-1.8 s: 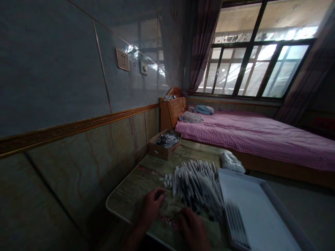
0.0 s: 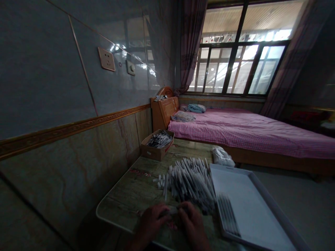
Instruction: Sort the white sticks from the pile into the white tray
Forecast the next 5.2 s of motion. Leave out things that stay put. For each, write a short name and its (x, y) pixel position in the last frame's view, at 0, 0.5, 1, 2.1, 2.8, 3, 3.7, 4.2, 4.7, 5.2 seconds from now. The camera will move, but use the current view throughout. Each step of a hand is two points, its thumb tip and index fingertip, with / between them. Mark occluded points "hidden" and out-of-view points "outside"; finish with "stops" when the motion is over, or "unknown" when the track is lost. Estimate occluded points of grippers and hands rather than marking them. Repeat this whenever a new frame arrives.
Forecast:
white translucent pen barrel: (173, 210) (152, 187) (151, 189) (169, 203) (173, 208) (175, 212) (169, 210) (173, 208) (174, 209) (177, 208)
left hand: (171, 215)/(171, 217) (154, 196)/(157, 193) (156, 197)/(157, 197) (165, 206)/(166, 200) (167, 214)/(171, 209) (170, 217)/(173, 214) (167, 210)/(170, 214) (164, 206)/(168, 205) (165, 210)/(170, 207) (168, 214)/(174, 211)
right hand: (181, 208)/(178, 211) (185, 204)/(180, 200) (178, 188)/(177, 186) (186, 199)/(182, 198) (197, 206)/(192, 212) (195, 209)/(192, 219) (191, 192)/(184, 184) (196, 213)/(191, 214) (196, 211)/(192, 210) (191, 205)/(189, 203)

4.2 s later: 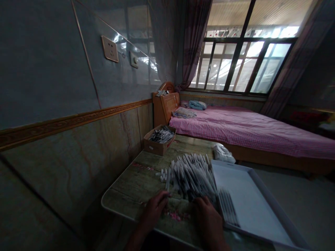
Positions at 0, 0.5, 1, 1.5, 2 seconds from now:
left hand: (168, 198)/(171, 197) (168, 201)/(172, 199) (171, 205)/(176, 203) stops
right hand: (198, 205)/(193, 206) (198, 203)/(194, 202) (194, 197)/(191, 195) (192, 199)/(189, 197) (192, 200)/(188, 198)

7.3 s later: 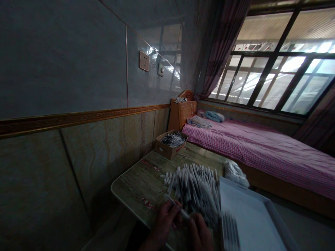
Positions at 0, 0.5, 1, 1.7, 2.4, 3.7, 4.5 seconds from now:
left hand: (179, 204)/(179, 207) (180, 205)/(180, 208) (182, 206)/(181, 209) (164, 174)/(163, 170) (164, 200)/(166, 196) (166, 198)/(165, 196) (166, 200)/(167, 198)
right hand: (191, 221)/(186, 224) (191, 229)/(188, 224) (190, 221)/(184, 223) (194, 216)/(188, 217) (192, 217)/(188, 213) (192, 218)/(188, 215) (190, 219)/(187, 215)

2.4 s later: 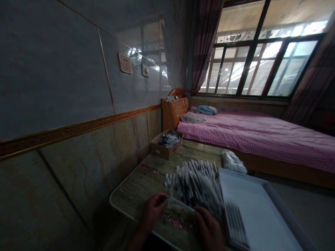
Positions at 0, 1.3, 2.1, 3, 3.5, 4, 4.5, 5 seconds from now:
white translucent pen barrel: (182, 205) (181, 206) (180, 208) (179, 211) (191, 207) (255, 224) (250, 228) (247, 228)
right hand: (196, 214)/(192, 211) (196, 215)/(192, 212) (194, 216)/(191, 213) (194, 218)/(188, 222) (207, 228)/(203, 231) (267, 235)/(263, 236) (258, 233)/(253, 227) (252, 227)/(249, 229)

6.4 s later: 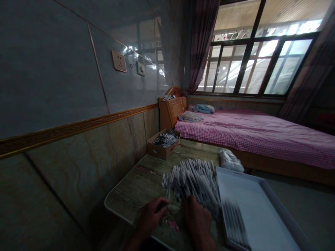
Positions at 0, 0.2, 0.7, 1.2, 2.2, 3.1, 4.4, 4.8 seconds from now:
thin dark pen refill: hidden hidden hidden (180, 201) (175, 197) (183, 195) (175, 199) (175, 198)
left hand: (166, 208)/(169, 205) (166, 207)/(169, 205) (167, 215)/(174, 206) (173, 205)/(176, 202) (168, 178)/(170, 178) unknown
right hand: (189, 201)/(188, 205) (191, 201)/(190, 205) (189, 202)/(189, 207) (186, 205)/(186, 210) (184, 207)/(183, 211) (190, 203)/(187, 207) (185, 208)/(183, 214) (185, 209)/(182, 213)

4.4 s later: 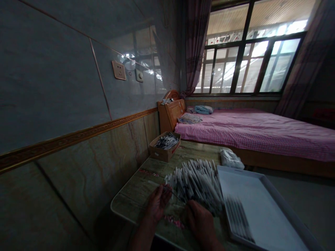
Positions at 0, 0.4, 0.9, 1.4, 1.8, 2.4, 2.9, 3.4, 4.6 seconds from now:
white translucent pen barrel: (164, 190) (162, 189) (160, 186) (176, 207) (173, 195) (171, 196) (171, 195) (174, 201) (173, 204)
left hand: (164, 186)/(164, 186) (163, 186)/(164, 186) (170, 188)/(168, 190) (184, 209)/(183, 212) (176, 203)/(175, 201) (170, 199)/(169, 198) (170, 200)/(169, 198) (175, 204)/(175, 202) (176, 203)/(175, 201)
right hand: (189, 206)/(187, 212) (189, 207)/(187, 212) (188, 206)/(185, 209) (187, 220)/(186, 214) (200, 198)/(195, 202) (186, 205)/(182, 204) (185, 201)/(181, 203) (184, 203)/(181, 199) (182, 205)/(182, 203)

